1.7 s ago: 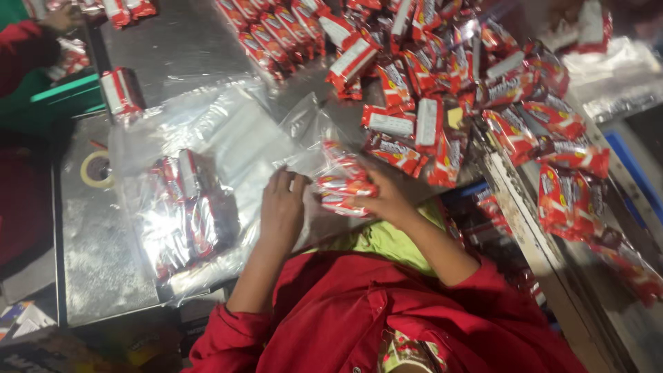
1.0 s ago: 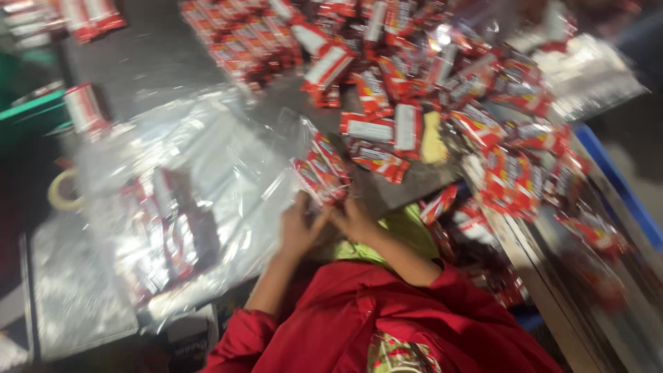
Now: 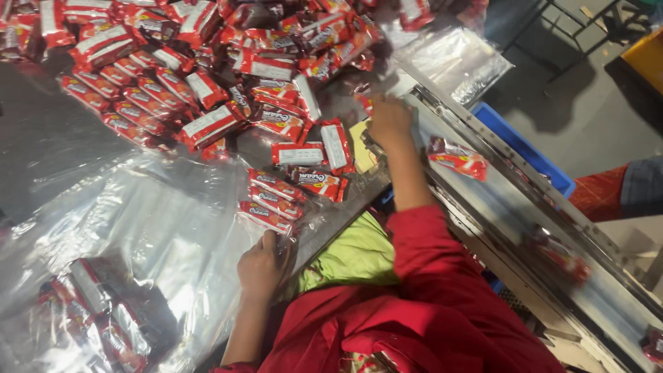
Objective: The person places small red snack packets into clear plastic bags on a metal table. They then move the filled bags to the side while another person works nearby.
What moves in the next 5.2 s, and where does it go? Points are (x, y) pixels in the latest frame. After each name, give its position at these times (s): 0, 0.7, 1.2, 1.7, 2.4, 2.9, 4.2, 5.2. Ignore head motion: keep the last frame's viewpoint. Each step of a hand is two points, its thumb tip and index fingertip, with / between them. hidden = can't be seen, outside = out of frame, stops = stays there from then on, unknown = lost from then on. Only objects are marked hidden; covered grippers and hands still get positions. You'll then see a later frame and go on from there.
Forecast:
clear plastic bag: (273, 202) (274, 208) (278, 204) (245, 205) (250, 200) (257, 208) (247, 203) (150, 126)
bunch of red snack packets: (272, 201) (272, 207) (265, 194) (242, 186) (248, 179) (251, 191) (225, 188) hidden
pair of red snack packets: (367, 102) (337, 250) (268, 233) (214, 222) (219, 213) (222, 221) (207, 226) hidden
bunch of red snack packets: hidden hidden hidden hidden (517, 159) (311, 250) (272, 214) hidden
left hand: (291, 243)/(274, 242) (260, 233)/(262, 239) (289, 254)/(290, 243) (277, 235)/(272, 225) (263, 228)/(267, 224) (266, 236)/(271, 239) (256, 250)/(256, 251) (270, 282)/(252, 268)
right hand: (361, 117)/(371, 74) (358, 264)/(339, 234) (297, 263)/(305, 207) (367, 207)/(366, 203) (491, 182)/(530, 136) (327, 262)/(319, 248) (318, 252)/(309, 245) (184, 146)/(161, 123)

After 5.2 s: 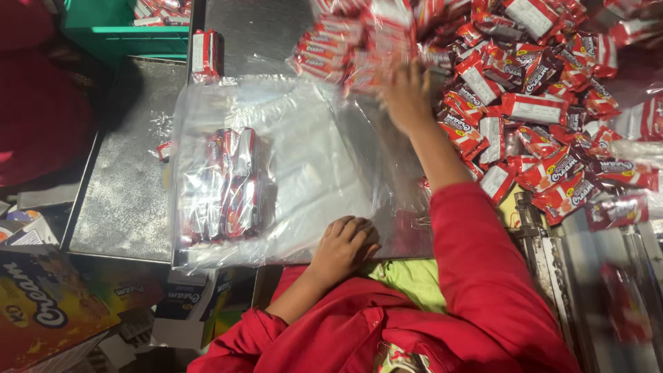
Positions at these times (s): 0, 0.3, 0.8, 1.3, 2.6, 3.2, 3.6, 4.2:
clear plastic bag: hidden hidden hidden hidden (396, 188) (414, 189) (409, 188) (403, 169)
bunch of red snack packets: hidden hidden hidden (597, 211) (391, 187) (410, 183) (408, 184) (413, 148)
pair of red snack packets: hidden hidden hidden hidden hidden hidden (640, 278) (381, 169)
left hand: (374, 248)/(370, 226) (362, 240)/(367, 230) (365, 243)/(371, 235) (371, 229)/(375, 224) (395, 233)/(396, 219) (402, 234)/(392, 218) (399, 228)/(394, 220) (404, 244)/(401, 240)
right hand: (380, 91)/(381, 62) (443, 136)/(456, 104) (597, 238)/(613, 242) (588, 225)/(621, 195) (386, 222)/(404, 189) (458, 251)/(465, 243) (618, 293)/outside (386, 218)/(388, 194)

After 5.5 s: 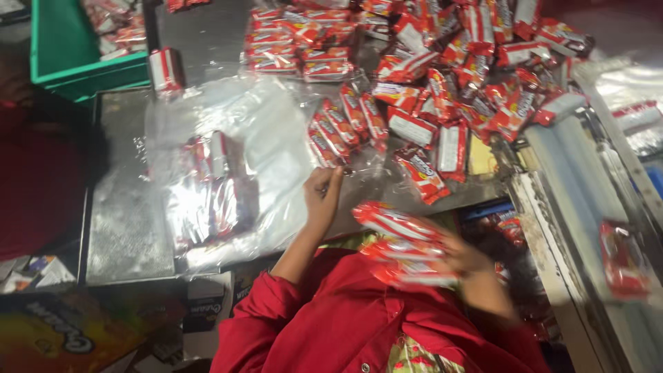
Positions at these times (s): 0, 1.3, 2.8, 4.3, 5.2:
clear plastic bag: (347, 133) (353, 149) (330, 45) stops
bunch of red snack packets: (404, 247) (370, 172) hidden hidden hidden
bunch of red snack packets: hidden hidden hidden (608, 182) (359, 174)
left hand: (338, 171)/(339, 177) (364, 207)/(347, 196) (300, 242)/(297, 234) (364, 209)/(363, 197) (338, 223)/(336, 213)
right hand: (428, 258)/(412, 225) (560, 199)/(598, 160) (367, 135)/(368, 107) (576, 222)/(649, 176) (366, 188)/(366, 177)

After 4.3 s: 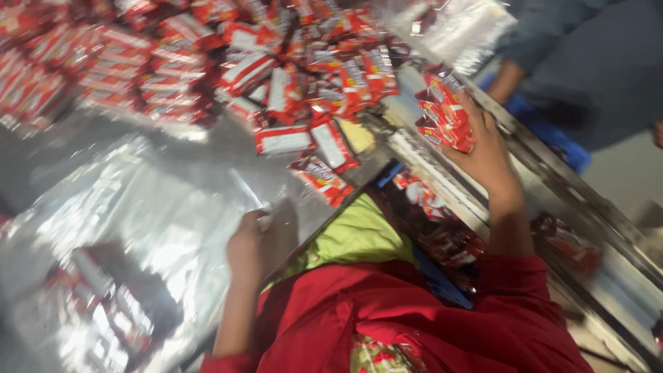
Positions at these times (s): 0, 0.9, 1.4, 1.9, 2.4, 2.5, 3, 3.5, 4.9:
clear plastic bag: (249, 192) (250, 196) (246, 192) (251, 191) (264, 186) (265, 185) (235, 185) (229, 185) (234, 187)
bunch of red snack packets: (445, 112) (259, 195) (242, 191) (247, 192) (255, 184) (258, 185) (221, 164) stops
pair of red snack packets: hidden hidden hidden (434, 121) (300, 238) (294, 256) (211, 201) (210, 206) (201, 202)
bunch of red snack packets: hidden hidden hidden hidden hidden hidden hidden (418, 125) (271, 197)
left hand: (271, 228)/(265, 217) (251, 255)/(245, 247) (275, 232)/(264, 232) (276, 242)/(264, 237) (253, 222)/(253, 216) (245, 221)/(253, 224) (267, 227)/(265, 211) (272, 225)/(267, 213) (283, 234)/(264, 226)
right hand: (442, 154)/(467, 95) (271, 205)/(269, 193) (326, 194)/(322, 161) (436, 150)/(442, 108) (322, 234)/(301, 217) (306, 249)/(293, 236) (318, 219)/(309, 189) (421, 153)/(430, 104) (400, 121)/(408, 83)

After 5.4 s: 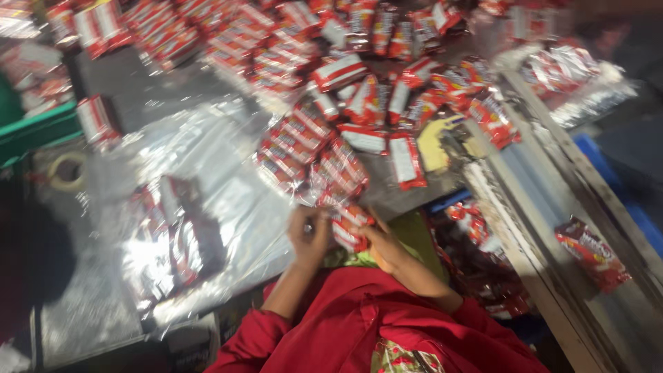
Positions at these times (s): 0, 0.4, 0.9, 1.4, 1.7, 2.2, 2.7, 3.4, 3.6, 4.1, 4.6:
clear plastic bag: (313, 164) (282, 138) (249, 105) stops
clear plastic bag: hidden hidden hidden hidden (332, 182) (330, 191) (291, 204) (333, 198) (323, 191) (326, 198) (333, 184)
bunch of red snack packets: hidden hidden hidden (565, 183) (570, 169) (497, 187) (296, 220) (328, 186) (320, 184) (320, 188) (335, 156)
pair of red snack packets: hidden hidden hidden hidden hidden hidden hidden hidden (542, 187) (490, 177) (302, 176)
left hand: (324, 211)/(322, 211) (297, 234)/(288, 215) (304, 219)/(299, 205) (301, 216)/(302, 213) (328, 211)/(324, 206) (322, 224)/(324, 216) (308, 219)/(306, 212) (336, 229)/(326, 215) (333, 233)/(324, 215) (323, 222)/(318, 218) (365, 259)/(361, 252)
right hand: (355, 227)/(355, 202) (296, 197)/(276, 180) (312, 140)/(311, 107) (550, 197)/(584, 166) (543, 185)/(580, 153) (479, 220)/(521, 157) (329, 237)/(306, 218) (347, 269)/(353, 235) (486, 209)/(515, 176) (493, 212)/(514, 168) (322, 202)/(327, 182)

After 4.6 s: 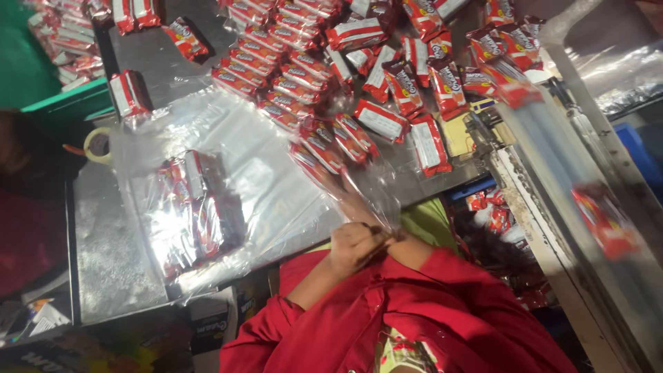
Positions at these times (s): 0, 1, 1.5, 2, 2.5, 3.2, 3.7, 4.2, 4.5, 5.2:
clear plastic bag: (347, 166) (370, 157) (370, 164) (340, 155) (336, 154) (327, 156) (337, 149) (303, 117) (260, 63) (255, 63)
bunch of red snack packets: (350, 138) (369, 134) (376, 144) (336, 129) (333, 129) (327, 131) hidden hidden hidden hidden
pair of red snack packets: (316, 157) (340, 159) (340, 166) (305, 151) (302, 151) (297, 156) hidden hidden hidden hidden
bunch of red snack packets: hidden (608, 184) (402, 238) (359, 178) (360, 174) (349, 173) hidden hidden hidden hidden
pair of red snack packets: hidden hidden hidden hidden (594, 203) (356, 217) (352, 182) hidden hidden hidden
left hand: (377, 240)/(373, 234) (378, 191)/(392, 169) (368, 185)/(376, 186) (354, 208)/(340, 203) (357, 208)/(339, 200) (326, 201)/(326, 199) (353, 212)/(353, 200) (328, 224)/(322, 204) (297, 218)/(287, 209) (245, 162)/(241, 163)
right hand: (335, 184)/(340, 165) (586, 208)/(635, 174) (436, 246)/(421, 217) (361, 213)/(374, 194) (575, 206)/(614, 176) (363, 225)/(362, 203) (366, 188)/(379, 166) (322, 165)/(309, 136) (270, 97)/(257, 61) (276, 156)/(279, 131)

